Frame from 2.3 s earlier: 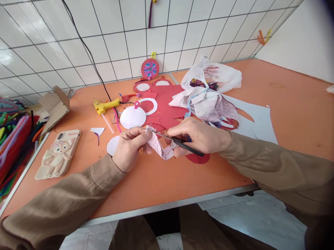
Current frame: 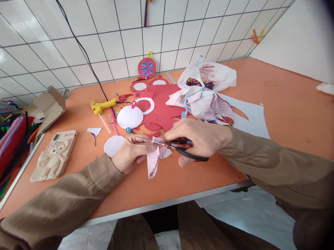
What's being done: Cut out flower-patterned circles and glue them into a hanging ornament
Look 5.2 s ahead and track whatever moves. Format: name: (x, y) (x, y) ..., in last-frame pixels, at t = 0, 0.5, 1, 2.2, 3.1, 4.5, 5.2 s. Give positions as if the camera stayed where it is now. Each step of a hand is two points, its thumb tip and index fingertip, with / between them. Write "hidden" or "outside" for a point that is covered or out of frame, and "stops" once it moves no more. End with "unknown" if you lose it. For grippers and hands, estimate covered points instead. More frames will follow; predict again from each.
black-handled scissors: (175, 145) (177, 146) (169, 112) (172, 116) (160, 109) stops
pink flower-patterned fabric circle: (152, 159) (151, 161) (149, 142) (152, 135) (152, 135) (161, 142) (156, 134)
left hand: (163, 149)/(156, 152) (164, 150)/(153, 155) (149, 128)/(145, 141) (160, 140)/(146, 142) (157, 135)/(152, 134) (161, 141)/(157, 142) (151, 130)/(147, 131)
right hand: (171, 167)/(181, 146) (173, 170)/(184, 147) (165, 124)/(164, 109) (174, 118)/(180, 120) (160, 131)/(152, 132) (157, 132)/(162, 133) (162, 120)/(165, 120)

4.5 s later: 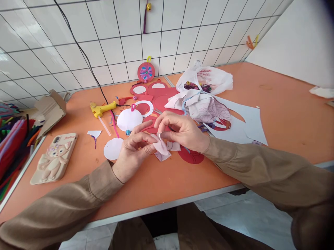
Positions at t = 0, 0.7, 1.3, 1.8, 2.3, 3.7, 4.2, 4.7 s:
pink flower-patterned fabric circle: (160, 144) (155, 137) (153, 134) (127, 118) (129, 120) (128, 114) (132, 110) (131, 109)
white round ornament with tassel: (129, 120) (129, 120) (129, 120) (129, 120) (129, 120) (123, 126) (128, 123) (129, 123)
left hand: (160, 143)/(156, 145) (150, 133)/(146, 134) (152, 133)/(146, 130) (120, 113)/(119, 113) (116, 116)/(119, 116) (126, 109)/(118, 111) (127, 106)/(121, 108) (127, 102)/(123, 107)
right hand: (156, 135)/(161, 135) (161, 123)/(164, 122) (157, 125)/(157, 121) (136, 115)/(136, 116) (136, 115)/(136, 115) (135, 108)/(139, 106) (138, 102)/(147, 105) (136, 97)/(144, 104)

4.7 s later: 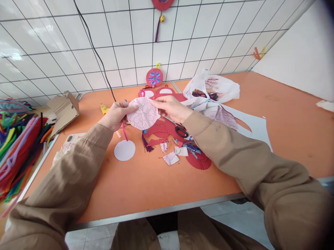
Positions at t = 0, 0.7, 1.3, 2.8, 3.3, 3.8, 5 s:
pink flower-patterned fabric circle: (142, 113) (142, 116) (146, 123) (155, 113) (156, 108) (157, 115) (150, 105)
white round ornament with tassel: (144, 127) (145, 131) (144, 134) (153, 126) stops
left hand: (140, 106)/(135, 111) (140, 109)/(132, 115) (136, 120)/(134, 124) (135, 100)/(143, 108) unknown
right hand: (148, 102)/(155, 108) (147, 120)/(153, 117) (154, 124)/(154, 119) (157, 104)/(162, 104) (156, 97)/(163, 98) (158, 93)/(160, 96) (154, 115)/(154, 120)

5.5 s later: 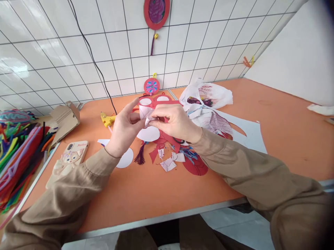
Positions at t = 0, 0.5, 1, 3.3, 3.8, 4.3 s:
pink flower-patterned fabric circle: (146, 116) (148, 120) (150, 117) (152, 121) (151, 118) (152, 130)
left hand: (152, 120)/(139, 98) (154, 126)/(143, 98) (149, 120)/(146, 106) (157, 120)/(151, 127) (150, 118)/(146, 120) (150, 116)/(147, 121)
right hand: (147, 121)/(150, 126) (148, 122)/(155, 123) (147, 119)/(156, 121) (150, 120)/(156, 120) (154, 117)/(155, 114) (163, 123)/(153, 126)

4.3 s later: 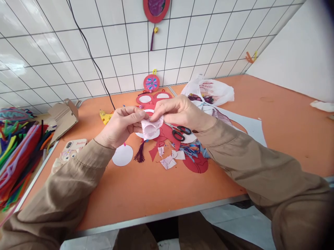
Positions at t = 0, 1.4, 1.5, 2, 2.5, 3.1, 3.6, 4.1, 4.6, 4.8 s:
black-handled scissors: (177, 131) (177, 131) (177, 131) (177, 131) (177, 131) (177, 131) (176, 129) (175, 127) (177, 120) (179, 124)
pink flower-patterned fabric circle: (151, 127) (154, 119) (155, 120) (155, 116) (150, 111) (143, 117) (146, 121) (148, 132) (149, 129) (148, 128)
left hand: (149, 112)/(146, 118) (146, 115)/(150, 113) (149, 122)/(156, 118) (149, 125)/(149, 123) (155, 115)/(145, 122) (155, 122)/(151, 128) (157, 124)/(155, 128) (160, 134)/(154, 137) (162, 131)/(157, 131) (160, 129)/(156, 129)
right hand: (163, 120)/(153, 122) (150, 122)/(151, 122) (149, 121)/(155, 122) (150, 117)/(152, 119) unknown

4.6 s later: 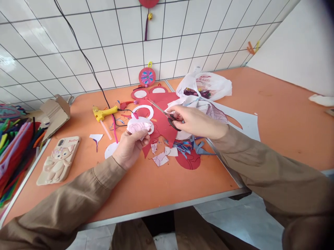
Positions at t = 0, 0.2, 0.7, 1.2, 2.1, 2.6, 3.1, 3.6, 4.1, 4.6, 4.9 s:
black-handled scissors: (169, 117) (169, 121) (168, 132) (167, 133) (169, 126) (165, 127) (167, 127) (165, 130) (168, 129) (168, 134) (167, 135)
pink flower-patterned fabric circle: (139, 127) (139, 126) (137, 124) (141, 126) (142, 127) (149, 135) (152, 134) (151, 137) (140, 126) stops
left hand: (152, 129)/(147, 128) (151, 127)/(147, 127) (149, 126)/(144, 131) (152, 130)/(148, 135) (153, 131)/(150, 134) (161, 139)/(160, 142) (158, 132)/(153, 141) (162, 141)/(160, 142) (151, 128)/(147, 129) (149, 127)/(147, 128) (151, 129)/(150, 131)
right hand: (172, 122)/(165, 115) (168, 124)/(160, 115) (163, 145)/(164, 134) (163, 146)/(170, 140) (161, 143)/(165, 132) (159, 139)/(159, 129) (162, 138)/(163, 128) (160, 143)/(158, 132) (159, 140)/(164, 131) (160, 148)/(167, 141) (161, 148)/(172, 142)

